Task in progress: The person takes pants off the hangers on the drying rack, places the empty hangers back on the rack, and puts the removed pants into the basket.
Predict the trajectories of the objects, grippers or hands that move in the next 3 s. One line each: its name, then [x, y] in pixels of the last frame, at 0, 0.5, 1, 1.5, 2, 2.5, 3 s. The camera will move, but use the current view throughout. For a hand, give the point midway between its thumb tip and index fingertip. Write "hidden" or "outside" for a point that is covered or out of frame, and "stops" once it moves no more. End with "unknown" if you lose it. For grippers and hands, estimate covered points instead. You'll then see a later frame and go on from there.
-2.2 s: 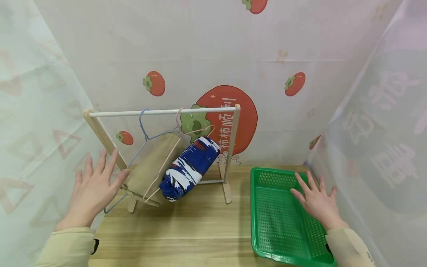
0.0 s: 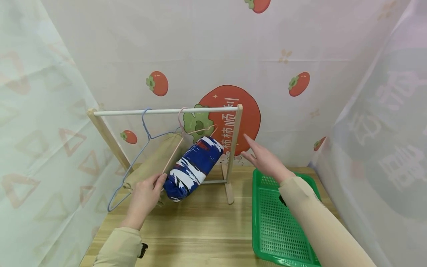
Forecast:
right hand: [239, 145] [236, 131] [235, 124] stops

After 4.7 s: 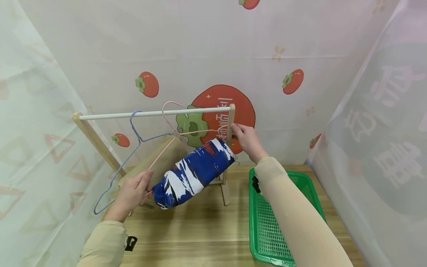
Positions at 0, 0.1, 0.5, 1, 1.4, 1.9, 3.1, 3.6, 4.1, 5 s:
pink wire hanger: [180, 149] [179, 150] [171, 152] [167, 156] [167, 157] [175, 158] [182, 163] [184, 163] [188, 164] [190, 163]
blue and white patterned shorts: [193, 174] [193, 174] [184, 179] [180, 184] [179, 186] [184, 188] [194, 194] [196, 195] [199, 194] [206, 190]
left hand: [146, 182] [145, 183] [135, 187] [128, 191] [126, 193] [131, 191] [142, 196] [145, 196] [149, 196] [153, 193]
right hand: [227, 125] [227, 125] [227, 125] [227, 125] [227, 125] [230, 122] [183, 208] [183, 198] [191, 187] [200, 181]

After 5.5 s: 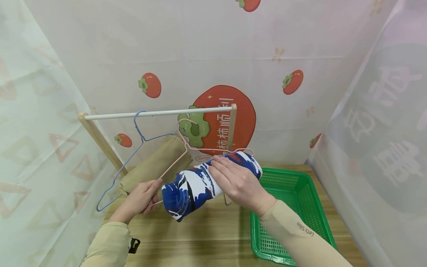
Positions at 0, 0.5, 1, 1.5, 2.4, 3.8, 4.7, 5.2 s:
pink wire hanger: [191, 161] [192, 161] [190, 160] [192, 160] [194, 162] [196, 160] [180, 161] [178, 159]
blue and white patterned shorts: [211, 184] [215, 182] [219, 182] [228, 183] [240, 186] [230, 201] [260, 191] [263, 192]
left hand: [156, 191] [156, 191] [156, 190] [157, 189] [160, 189] [162, 186] [142, 184] [140, 184]
right hand: [209, 171] [213, 170] [221, 170] [234, 172] [249, 174] [230, 184] [262, 175] [266, 175]

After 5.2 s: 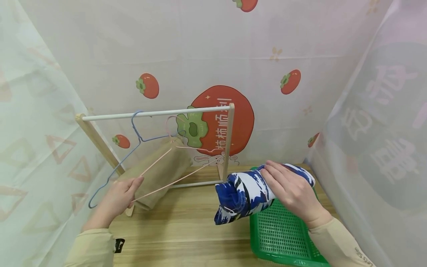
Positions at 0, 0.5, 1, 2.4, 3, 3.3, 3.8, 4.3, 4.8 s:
pink wire hanger: [176, 159] [178, 156] [182, 152] [198, 148] stops
blue and white patterned shorts: [262, 191] [266, 190] [268, 189] [290, 178] [294, 173] [294, 171] [294, 170] stops
left hand: [138, 185] [144, 180] [143, 183] [167, 175] [166, 176] [162, 187] [196, 220] [239, 243] [252, 246]
right hand: [265, 174] [269, 173] [272, 170] [298, 159] [301, 155] [300, 154] stops

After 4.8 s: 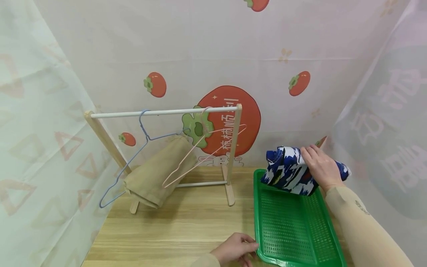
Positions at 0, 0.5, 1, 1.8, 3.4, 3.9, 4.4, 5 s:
blue and white patterned shorts: [302, 171] [298, 170] [297, 183] [294, 208] hidden [291, 225] [293, 227] [292, 230]
left hand: [256, 249] [257, 252] [254, 248] [254, 248] [254, 247] [254, 248] [224, 238] [168, 220]
right hand: [307, 154] [300, 154] [294, 173] [291, 204] unknown

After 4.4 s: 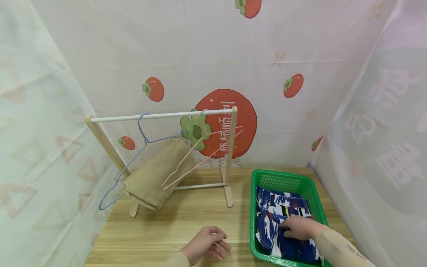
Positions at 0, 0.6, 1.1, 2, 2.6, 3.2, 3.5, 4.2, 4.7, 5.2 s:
left hand: [222, 238] [167, 221] [126, 211] [106, 180] [121, 182] [120, 183] [119, 185] [118, 187] [118, 186] [117, 182]
right hand: [277, 232] [272, 202] [265, 177] [248, 132] [235, 128] [231, 125] stops

